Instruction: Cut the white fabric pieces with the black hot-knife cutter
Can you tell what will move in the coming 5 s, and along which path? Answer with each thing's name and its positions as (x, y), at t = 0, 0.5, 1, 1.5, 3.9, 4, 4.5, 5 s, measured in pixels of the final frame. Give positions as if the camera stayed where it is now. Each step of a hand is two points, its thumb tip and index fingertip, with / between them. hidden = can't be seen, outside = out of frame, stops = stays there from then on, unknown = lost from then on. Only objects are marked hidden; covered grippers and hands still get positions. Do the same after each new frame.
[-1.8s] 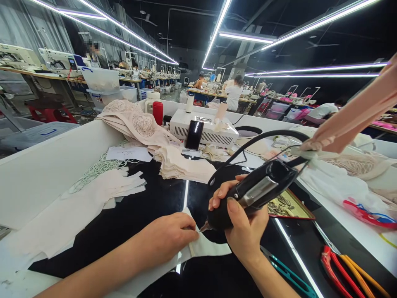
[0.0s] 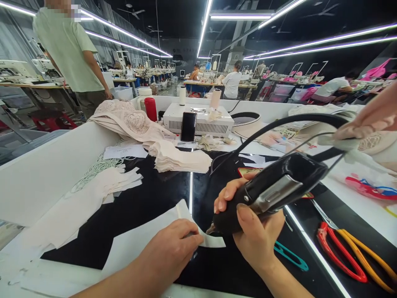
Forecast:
black hot-knife cutter: (268, 192) (260, 191) (268, 194) (258, 190) (307, 190) stops
white fabric piece: (155, 232) (154, 232) (154, 231) (152, 232) (179, 173) (177, 155) (180, 159) (178, 159)
left hand: (191, 244)/(205, 245) (194, 244)/(206, 246) (194, 245)/(206, 245) (192, 246)/(206, 247) (168, 148)/(171, 143) (171, 135)/(168, 134) (167, 148)/(164, 146) (136, 155)/(133, 154)
right hand: (236, 200)/(244, 180) (231, 201)/(240, 180) (236, 208)/(244, 184) (228, 200)/(238, 180) (178, 172)/(175, 173) (192, 153)/(190, 154) (194, 150)/(197, 147) (189, 163)/(186, 161)

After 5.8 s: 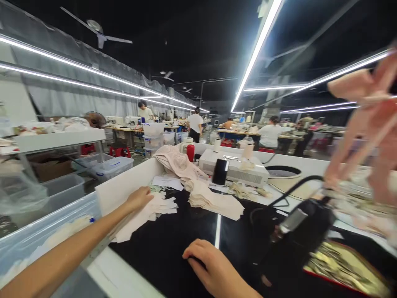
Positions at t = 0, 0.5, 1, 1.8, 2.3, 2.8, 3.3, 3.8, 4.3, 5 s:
white fabric piece: (141, 215) (139, 210) (144, 205) (175, 251) (171, 217) (176, 254) (173, 249) (178, 229) (195, 247) (187, 250)
left hand: (154, 196)/(150, 196) (154, 189)/(145, 192) (154, 185)/(144, 190) (196, 225)/(190, 231) (185, 201)/(178, 207) (183, 230)/(181, 241) (183, 228)/(177, 239) (183, 211)/(179, 218) (201, 286)/(204, 275) outside/(209, 286)
right hand: (193, 259)/(183, 261) (181, 275)/(175, 274) (182, 273)/(177, 274) (181, 262)/(181, 271) (172, 225)/(178, 238) (183, 272)/(186, 277) (195, 266)/(196, 278) (202, 244)/(201, 260) (240, 246)/(218, 226) (207, 248)/(201, 238)

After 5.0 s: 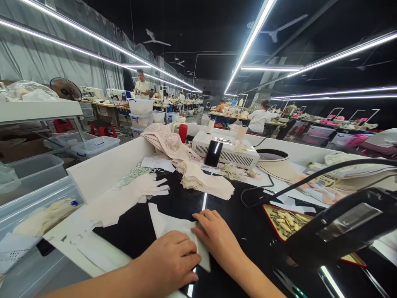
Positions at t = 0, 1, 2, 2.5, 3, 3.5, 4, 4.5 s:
black hot-knife cutter: (341, 228) (341, 228) (341, 228) (327, 214) (318, 204) (312, 236) (300, 236) (297, 238)
white fabric piece: (179, 229) (185, 230) (183, 231) (188, 231) stops
left hand: (198, 278)/(200, 260) (203, 263)/(202, 257) (199, 279)/(206, 266) (204, 266)/(204, 259) (202, 272)/(207, 257) (209, 273)/(204, 277) (209, 272)/(212, 276) (212, 268)/(213, 272)
right hand: (198, 226)/(192, 217) (199, 224)/(200, 229) (203, 216)/(199, 218) unknown

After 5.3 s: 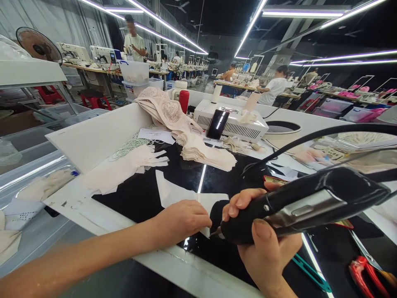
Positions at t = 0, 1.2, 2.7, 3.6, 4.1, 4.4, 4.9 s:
black hot-knife cutter: (301, 205) (307, 205) (309, 200) (303, 204) (303, 203) (301, 203) (304, 198)
right hand: (256, 216)/(267, 188) (252, 211)/(265, 187) (259, 207)/(272, 184) (251, 210)/(265, 186) (250, 209)/(265, 186) (252, 209)/(265, 186) (255, 203)/(268, 183)

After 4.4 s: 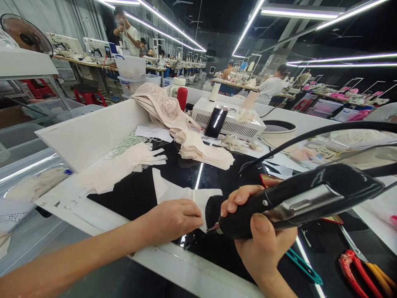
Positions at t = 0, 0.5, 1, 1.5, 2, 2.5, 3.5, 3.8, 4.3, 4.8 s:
black hot-knife cutter: (298, 200) (302, 196) (287, 195) (286, 196) (283, 195) (314, 182) (327, 196) (321, 196) (330, 205) (331, 206)
white fabric piece: (182, 196) (182, 196) (182, 196) (183, 196) (182, 196) (179, 211) (170, 208) (169, 207) (169, 208) (169, 204)
left hand: (201, 225)/(204, 228) (200, 224)/(203, 228) (200, 224)/(204, 228) (200, 224)/(203, 228) (199, 232)/(199, 226) (202, 256)/(208, 252) (221, 233)/(223, 231) (219, 233)/(222, 230) (219, 232)/(223, 230) (210, 231)/(214, 230)
right hand: (253, 208)/(265, 185) (256, 202)/(268, 181) (247, 199)/(261, 180) (243, 198)/(257, 180) (251, 195)/(261, 179) (276, 178)/(286, 168) (289, 200)/(293, 182) (283, 196)/(287, 182) (289, 204)/(292, 186) (292, 210)/(292, 187)

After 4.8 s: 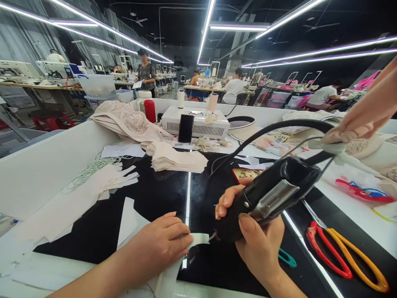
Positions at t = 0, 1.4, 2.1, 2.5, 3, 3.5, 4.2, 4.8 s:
black hot-knife cutter: (269, 199) (252, 191) (251, 200) (262, 202) (260, 209) (259, 216) (277, 226) (253, 204)
white fabric piece: (143, 229) (147, 233) (146, 234) (146, 234) (144, 226) (157, 233) (159, 233) (161, 233)
left hand: (190, 246)/(195, 244) (189, 247)/(194, 242) (188, 245)/(193, 242) (187, 246)/(194, 242) (186, 245)/(190, 234) (176, 250)/(185, 245) (194, 288)/(192, 251) outside/(199, 252)
right hand: (240, 210)/(241, 185) (225, 194)/(232, 179) (225, 207)/(230, 187) (232, 208)/(238, 187) unknown

